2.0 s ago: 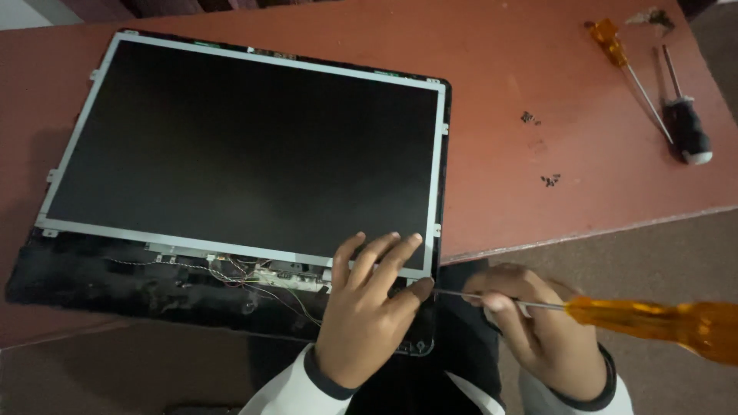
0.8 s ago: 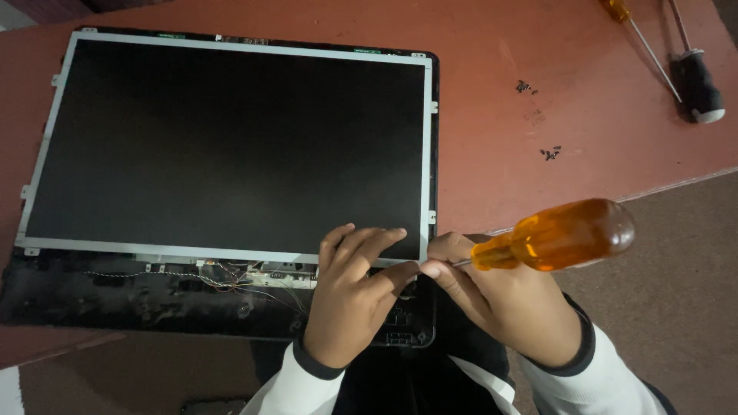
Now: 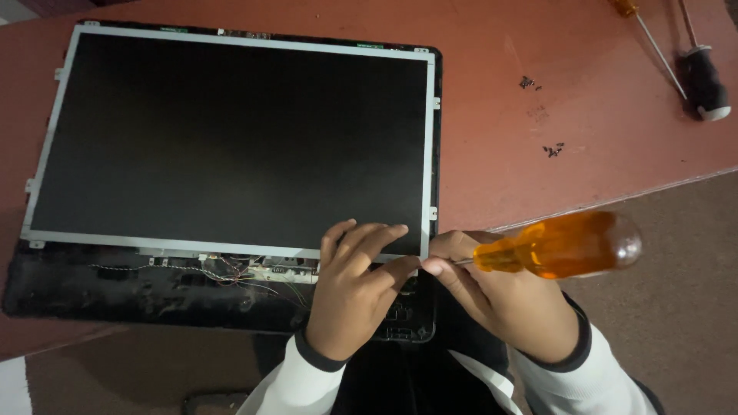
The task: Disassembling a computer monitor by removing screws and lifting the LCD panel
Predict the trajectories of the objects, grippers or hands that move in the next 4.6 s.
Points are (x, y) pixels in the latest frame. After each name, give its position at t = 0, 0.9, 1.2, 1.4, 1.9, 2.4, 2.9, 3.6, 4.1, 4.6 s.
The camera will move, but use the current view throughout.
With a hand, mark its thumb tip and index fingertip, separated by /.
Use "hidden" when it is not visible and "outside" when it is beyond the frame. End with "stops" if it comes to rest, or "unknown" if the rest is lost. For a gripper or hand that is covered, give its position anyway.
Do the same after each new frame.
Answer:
large orange-handled screwdriver: (525, 250) (469, 249) (505, 265) (484, 262) (455, 246) (480, 287) (468, 302) outside (666, 227) (682, 265)
opened LCD monitor: (231, 169) (231, 169) (231, 169) (231, 169) (231, 169) (231, 169) (231, 169) (230, 179) (171, 119) hidden
tiny black screw: hidden hidden hidden hidden hidden hidden hidden hidden (561, 137) (514, 156)
left hand: (412, 265)/(416, 263) (424, 273)/(421, 259) (421, 270)/(423, 271) (428, 271)/(421, 262) (420, 267)/(423, 262) (430, 273)/(426, 274) (428, 272)/(424, 276) (398, 331)/(364, 268) (157, 294)/(149, 260) unknown
right hand: (432, 264)/(433, 256) (414, 270)/(447, 264) (399, 266)/(443, 262) (399, 270)/(433, 269) (432, 270)/(433, 272) (413, 278)/(434, 277) (415, 287)/(427, 275) (644, 259)/(643, 267) (624, 189)/(620, 198) (625, 229)/(627, 239)

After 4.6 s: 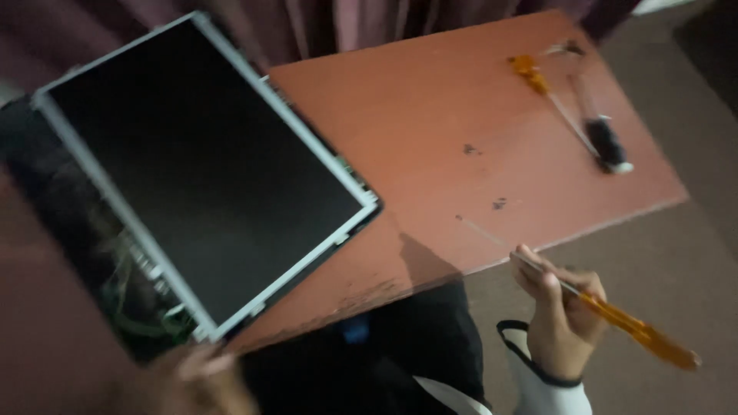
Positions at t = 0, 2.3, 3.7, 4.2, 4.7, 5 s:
large orange-handled screwdriver: (588, 300) (488, 359) (274, 243) (285, 245) (237, 254) (238, 265)
right hand: (546, 273)/(550, 281) (431, 342)/(411, 331) (227, 298)/(231, 286) (233, 296)/(241, 286) (203, 322)/(221, 302) (204, 321)/(210, 308)

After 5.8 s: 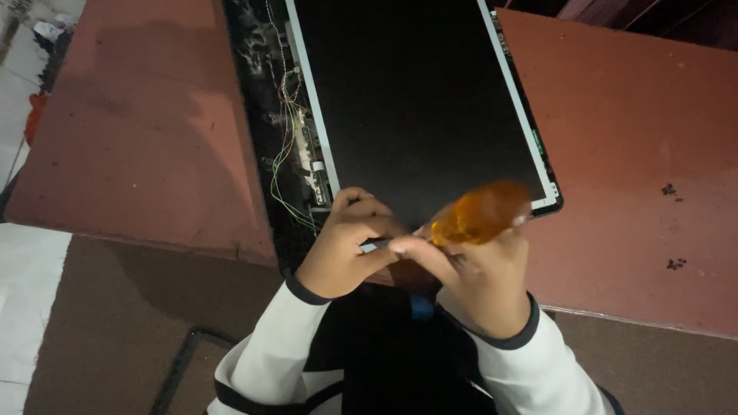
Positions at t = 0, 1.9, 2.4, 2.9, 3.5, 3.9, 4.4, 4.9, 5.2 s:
large orange-handled screwdriver: (464, 221) outside outside outside (623, 377) outside (501, 407) (510, 376) (480, 362)
opened LCD monitor: (381, 86) (381, 86) (335, 106) (358, 111) stops
tiny black screw: hidden hidden (678, 276) (604, 258) (458, 305) (458, 324) hidden hidden hidden
right hand: (426, 234)/(401, 240) outside outside (727, 354)/(712, 351) (595, 357)/(580, 352) outside outside/(507, 414) outside/(515, 400) (487, 399)/(495, 369)

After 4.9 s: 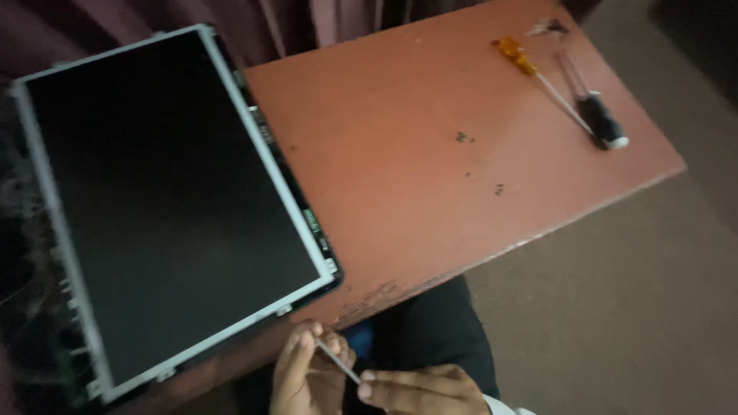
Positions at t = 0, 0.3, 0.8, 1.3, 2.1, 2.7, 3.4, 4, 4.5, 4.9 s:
large orange-handled screwdriver: (357, 380) (348, 377) (340, 379) (455, 355) (258, 239) (268, 246) (270, 245) (275, 246) stops
left hand: (305, 335)/(318, 333) (305, 326)/(316, 326) (299, 327)/(319, 325) (235, 340)/(238, 317) (286, 302)/(282, 299) (288, 302)/(284, 301) stops
right hand: outside/(368, 400) (373, 406)/(356, 378) (369, 413)/(353, 378) (400, 348)/(377, 302) (226, 304)/(238, 296) (234, 303)/(242, 300) (229, 302)/(237, 298) (232, 302)/(238, 294) (236, 301)/(241, 293) (238, 301)/(244, 291)

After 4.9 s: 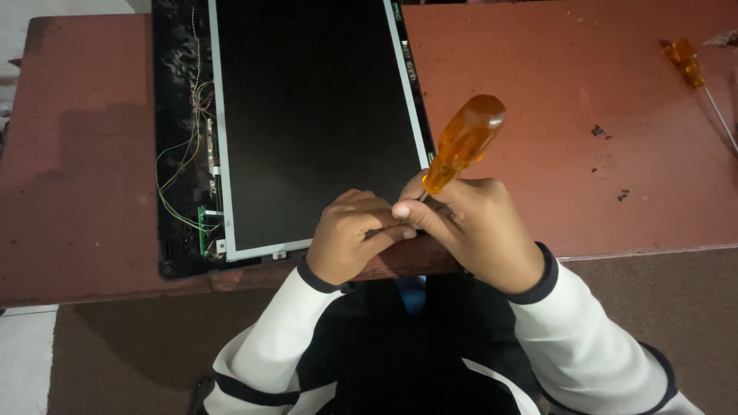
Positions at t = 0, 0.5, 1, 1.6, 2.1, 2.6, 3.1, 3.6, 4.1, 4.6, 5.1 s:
large orange-handled screwdriver: (449, 161) (443, 173) (446, 180) (358, 136) (339, 155) (337, 143) (350, 145) (355, 141) (357, 149) (353, 174) (363, 179)
left hand: (415, 231)/(405, 230) (413, 227)/(402, 232) (410, 225)/(407, 230) (404, 217)/(404, 220) (399, 215)/(401, 217) (398, 213)/(398, 217) (397, 214)/(396, 218) (401, 214)/(399, 223) (402, 214)/(398, 222) stops
right hand: (394, 205)/(400, 198) (390, 207)/(396, 202) (391, 211)/(393, 199) (439, 218)/(443, 198) (441, 218)/(443, 200) (441, 221)/(448, 205) (410, 237)/(414, 221) (386, 234)/(398, 227) (387, 234)/(401, 232) (406, 235)/(424, 215) (426, 222)/(424, 211)

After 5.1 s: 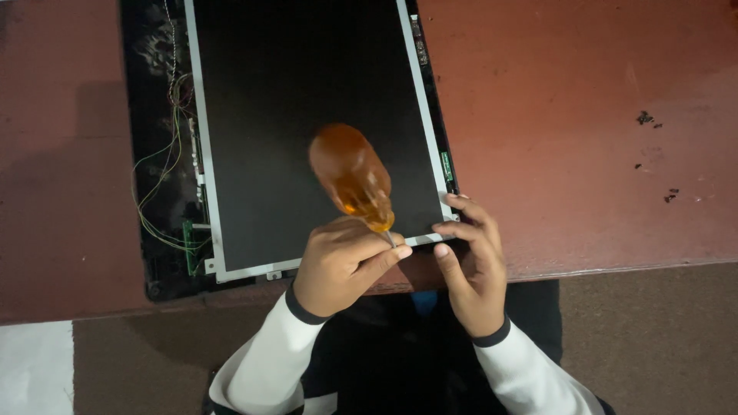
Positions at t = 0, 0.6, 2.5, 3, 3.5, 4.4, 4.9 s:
large orange-handled screwdriver: (363, 196) (370, 201) hidden hidden (382, 285) outside outside
right hand: (438, 241)/(435, 228) (397, 252)/(407, 249) (399, 247)/(411, 256) (443, 274)/(394, 238) (413, 284)/(409, 280) outside outside

